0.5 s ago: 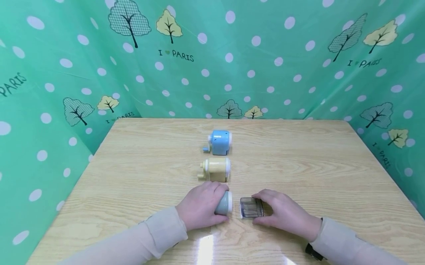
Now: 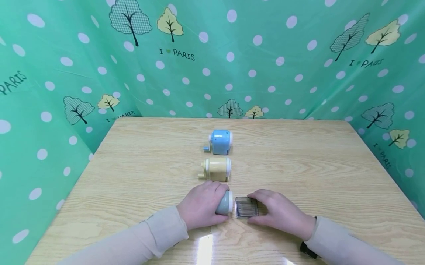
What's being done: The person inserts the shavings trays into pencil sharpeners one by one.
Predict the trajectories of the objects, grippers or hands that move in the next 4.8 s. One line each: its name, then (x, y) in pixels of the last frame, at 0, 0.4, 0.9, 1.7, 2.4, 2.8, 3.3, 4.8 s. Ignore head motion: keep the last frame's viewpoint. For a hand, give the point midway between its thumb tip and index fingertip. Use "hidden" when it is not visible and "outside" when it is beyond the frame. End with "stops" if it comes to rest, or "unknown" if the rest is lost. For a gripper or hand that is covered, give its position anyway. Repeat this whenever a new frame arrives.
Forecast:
clear gray shavings tray: (247, 207) (244, 206) (240, 206) (238, 206) stops
right hand: (245, 210) (242, 210) (238, 210) (234, 209) (232, 209) (229, 209) (227, 210) (233, 208)

